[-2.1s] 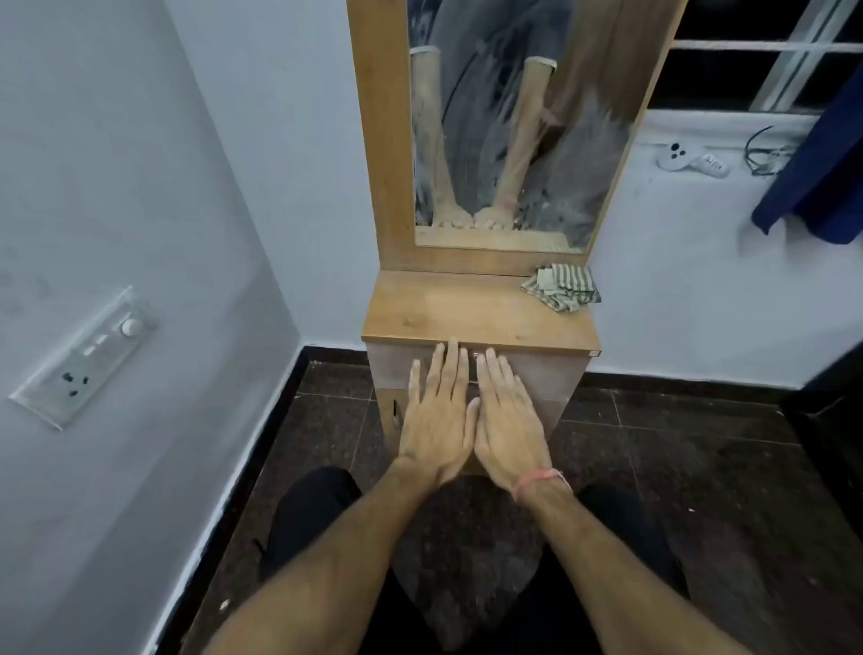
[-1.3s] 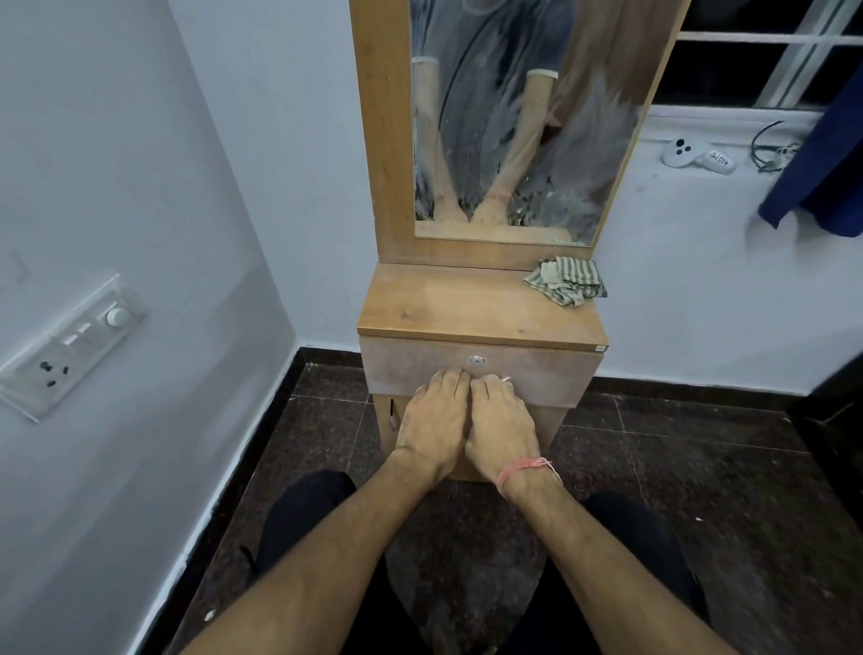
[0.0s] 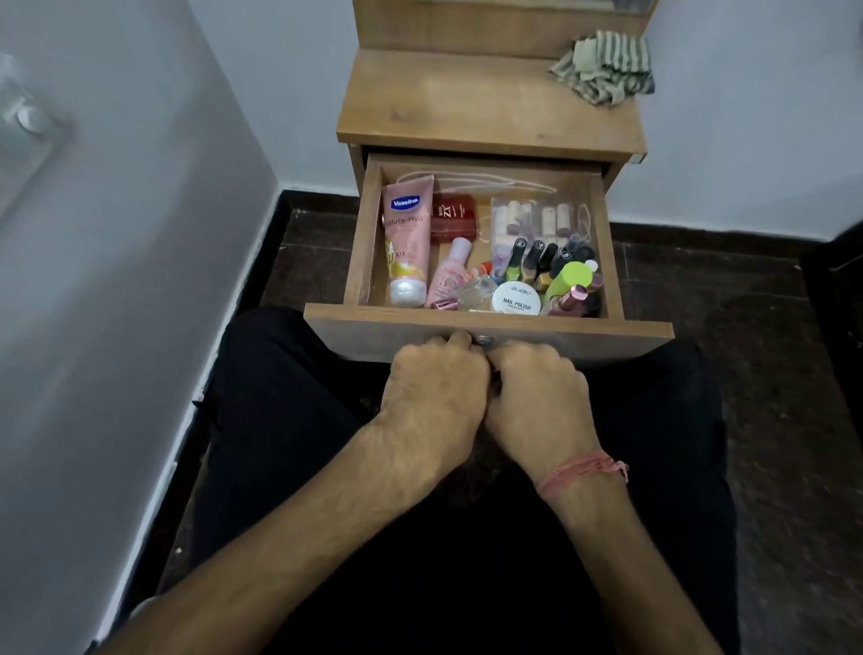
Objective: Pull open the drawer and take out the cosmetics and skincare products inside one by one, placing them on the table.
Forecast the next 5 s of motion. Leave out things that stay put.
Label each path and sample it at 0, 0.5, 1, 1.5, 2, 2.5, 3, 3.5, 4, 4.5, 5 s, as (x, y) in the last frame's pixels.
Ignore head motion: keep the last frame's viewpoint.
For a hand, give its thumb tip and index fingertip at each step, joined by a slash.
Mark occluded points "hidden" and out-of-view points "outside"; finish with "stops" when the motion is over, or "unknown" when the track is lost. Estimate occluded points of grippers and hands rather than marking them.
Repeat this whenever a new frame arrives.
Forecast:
pink Vaseline tube: (407, 239) (407, 239) (403, 229) (395, 221) outside outside stops
red perfume bottle: (454, 217) (454, 217) (454, 217) (454, 217) (454, 217) (454, 217) (454, 217) (431, 215) (440, 215) (439, 152) (453, 17)
left hand: (453, 385)/(470, 346) (467, 338)/(460, 338) (390, 253)/(383, 242) (398, 248)/(387, 235) (410, 73)/(391, 36) (387, 33)/(365, 5) (384, 35)/outside (394, 214)/(390, 213) (415, 211)/(410, 194) (394, 126)/(396, 83) (431, 37)/(420, 0)
right hand: (492, 375)/(484, 373) (472, 366)/(503, 383) (419, 241)/(422, 233) (386, 222)/(395, 239) (395, 42)/(414, 15) (390, 66)/(398, 21) (407, 41)/(417, 2) (453, 201)/(459, 198) (443, 231)/(456, 200) (409, 191)/(445, 156) (445, 35)/(462, 14)

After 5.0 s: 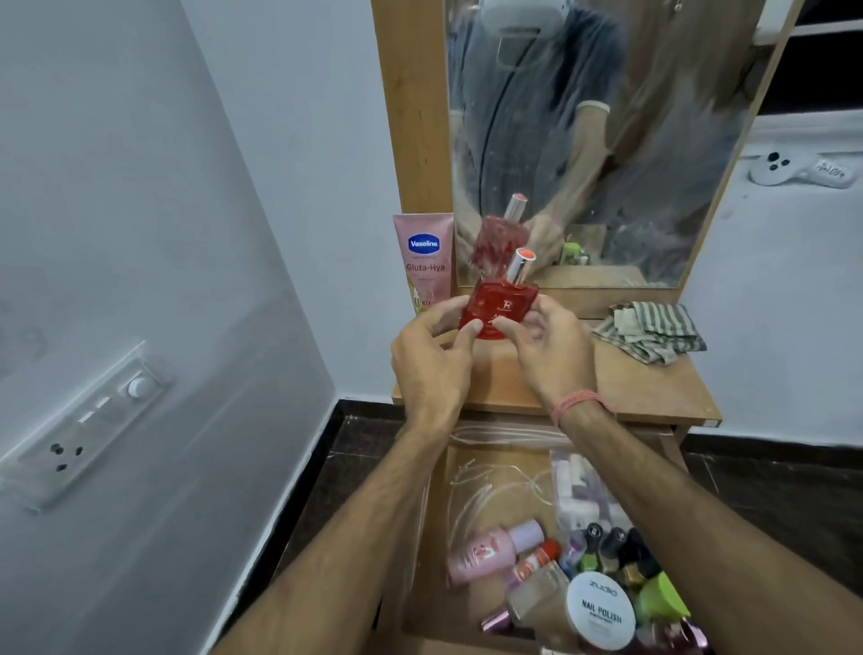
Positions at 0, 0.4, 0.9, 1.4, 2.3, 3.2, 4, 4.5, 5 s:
small pink bottle with white cap: (491, 551) (491, 551) (491, 551) (491, 551) (494, 535) (539, 295) (533, 294) (530, 290) (528, 284)
left hand: (480, 321)/(470, 295) (462, 308)/(464, 294) (459, 310)/(454, 300) (467, 321)/(467, 309) (499, 545)/(471, 543) (535, 323)/(525, 292) (534, 324)/(532, 302) (529, 322)/(522, 305) (522, 524)/(525, 517)
right hand: (493, 317)/(507, 299) (518, 321)/(518, 299) (501, 326)/(514, 313) (502, 333)/(506, 323) (517, 535)/(530, 519) (542, 324)/(542, 310) (539, 317)/(539, 304) (537, 322)/(549, 309) (571, 506)/(569, 494)

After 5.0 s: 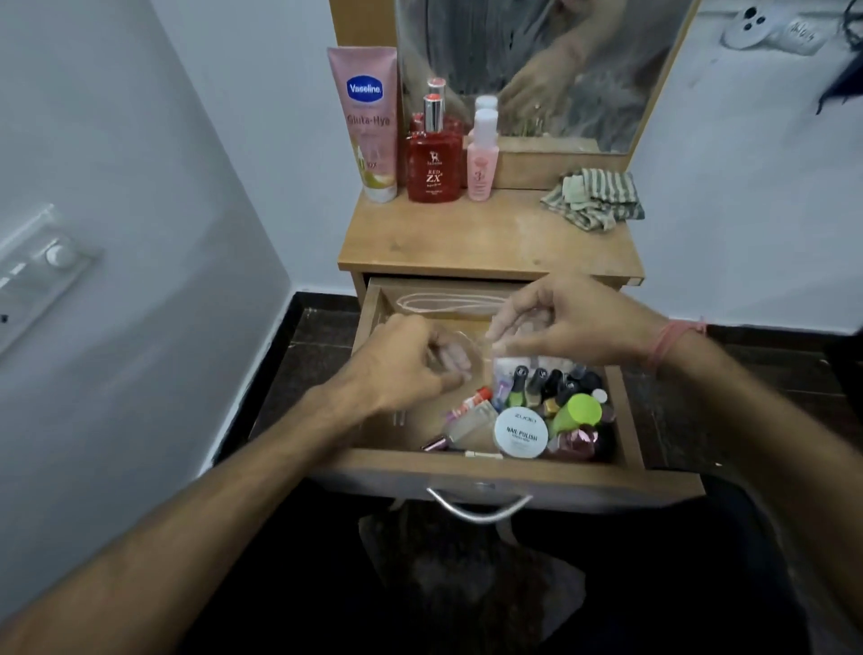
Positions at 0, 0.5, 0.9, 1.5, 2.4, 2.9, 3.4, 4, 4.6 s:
lip balm with red-orange cap: (471, 402) (454, 359) (439, 321) (415, 259) (500, 178) (508, 178) stops
clear perfume bottle with metallic pink cap: (464, 425) (464, 425) (457, 434) (493, 257) (528, 168) stops
left hand: (459, 377)/(462, 371) (449, 408)/(453, 411) (431, 405)/(439, 389) (427, 260)/(415, 260) (506, 193)/(509, 165) (511, 187)/(513, 155) (507, 196)/(505, 165) (501, 204)/(503, 175) (509, 206)/(506, 180)
right hand: (499, 351)/(498, 343) (476, 444)/(456, 426) (500, 415)/(484, 429) (494, 276)/(500, 262) (526, 183)/(534, 165) (524, 195)/(536, 193) (507, 199)/(520, 196) stops

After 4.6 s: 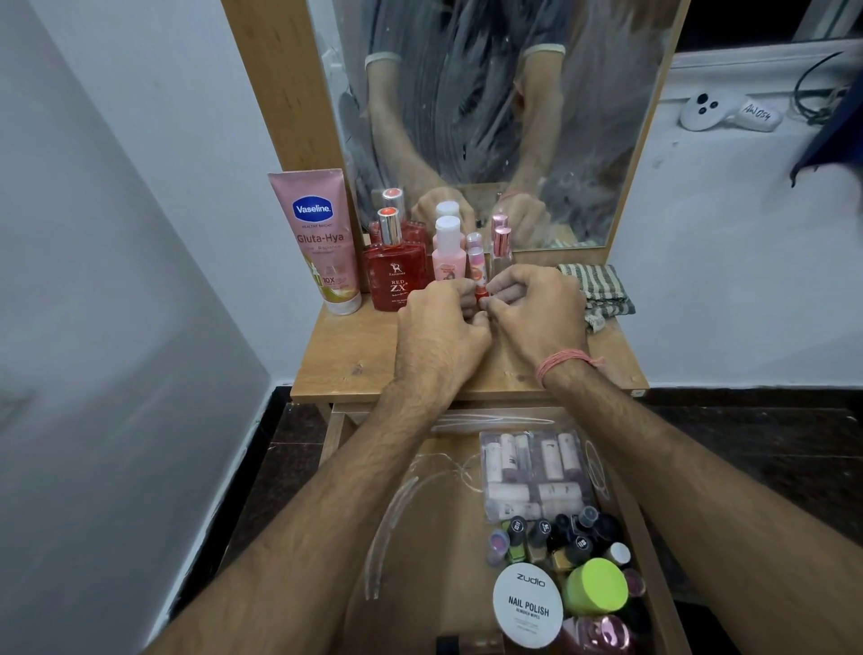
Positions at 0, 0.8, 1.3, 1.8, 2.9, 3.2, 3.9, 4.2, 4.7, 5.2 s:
lip balm with blue cap: (498, 546) (498, 546) (499, 537) (449, 449) (325, 302) (326, 301) (316, 307) stops
green nail polish: (516, 542) (516, 542) (516, 543) (507, 470) (353, 305) (348, 305) (344, 312) stops
beige nail polish: (538, 543) (538, 543) hidden hidden hidden hidden hidden hidden (535, 535) (505, 509)
left hand: (483, 310)/(477, 282) (497, 392)/(480, 319) (511, 566)/(496, 542) (442, 450)/(440, 440) (317, 289)/(313, 268) (323, 287)/(311, 266) (346, 375)/(323, 360) (511, 577)/(499, 540) (550, 550)/(526, 538) (508, 513)/(503, 497)
right hand: (484, 300)/(490, 295) (478, 335)/(484, 335) (516, 555)/(510, 518) (518, 462)/(528, 448) (353, 284)/(338, 269) (339, 286)/(327, 266) (420, 435)/(414, 424) (544, 564)/(540, 544) (553, 530)/(554, 530) (547, 522)/(541, 497)

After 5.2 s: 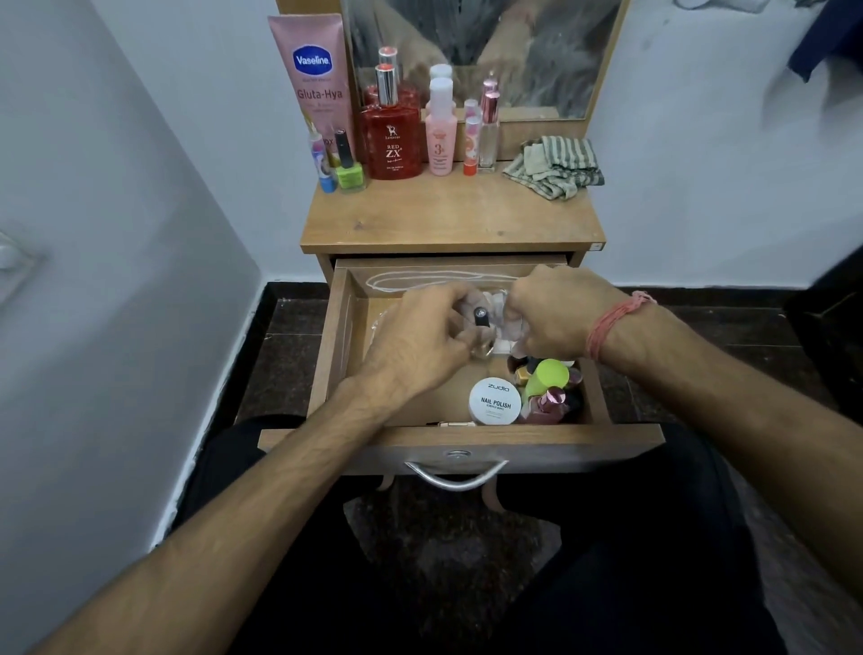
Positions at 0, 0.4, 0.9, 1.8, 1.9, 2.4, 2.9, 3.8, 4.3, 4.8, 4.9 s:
beige nail polish: (481, 328) (419, 255) (366, 162) (381, 171) stops
dark red nail polish with black cap: (514, 324) (491, 299) (413, 166) (405, 172) stops
yellow nail polish: (523, 373) (523, 373) (523, 373) (523, 373) (523, 373) (523, 373) (518, 354) (465, 247) (420, 154) (423, 169) (424, 168)
blue nail polish: hidden (540, 349) (540, 349) (540, 349) (540, 349) (540, 349) (536, 335) (508, 240) (454, 162) (450, 167) (449, 166)
left hand: (484, 331)/(480, 318) (408, 246)/(403, 218) (360, 149)/(360, 123) (370, 150)/(375, 122) (372, 148)/(375, 117) (437, 232)/(435, 223) (517, 357)/(520, 339) (451, 231)/(451, 214) (419, 136)/(410, 113) (428, 143)/(416, 116) (429, 142)/(417, 117)
right hand: (513, 339)/(510, 324) (496, 281)/(500, 276) (417, 143)/(414, 139) (389, 148)/(393, 134) (393, 155)/(391, 129) (486, 256)/(483, 251) (530, 340)/(524, 331) (526, 232)/(527, 224) (467, 149)/(459, 139) (456, 149)/(449, 129) (455, 148)/(449, 128)

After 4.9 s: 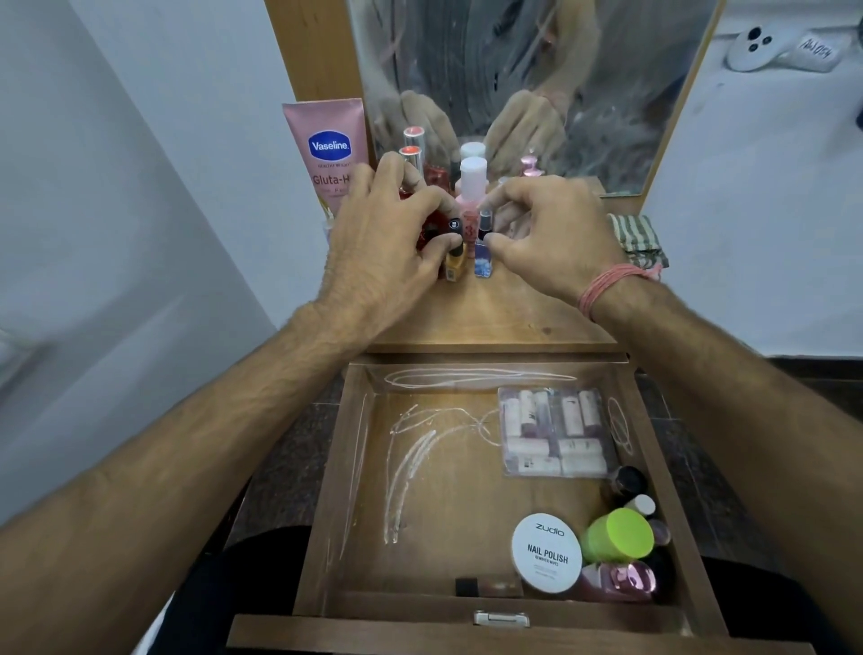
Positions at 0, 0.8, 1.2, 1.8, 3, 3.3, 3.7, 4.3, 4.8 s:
glitter nail polish with wide black cap: (623, 485) (623, 485) (622, 485) (593, 377) (510, 247) stops
dark nail polish with white cap: (641, 506) (641, 506) (641, 506) (641, 506) (641, 506) (641, 506) (638, 498) (629, 474) (587, 320)
left hand: (460, 229)/(446, 201) (579, 457)/(584, 442) (603, 489)/(596, 466) (588, 394)/(568, 382) (527, 335)/(516, 265) (595, 480)/(602, 474) (631, 522)/(626, 511) (615, 492)/(604, 454) (598, 347)/(576, 318)
right hand: (491, 234)/(483, 212) (612, 456)/(611, 446) (619, 475)/(619, 459) (591, 393)/(595, 371) (541, 302)/(545, 289) (649, 499)/(641, 486) (639, 508)/(628, 494) (636, 451)/(638, 451) (587, 320)/(590, 300)

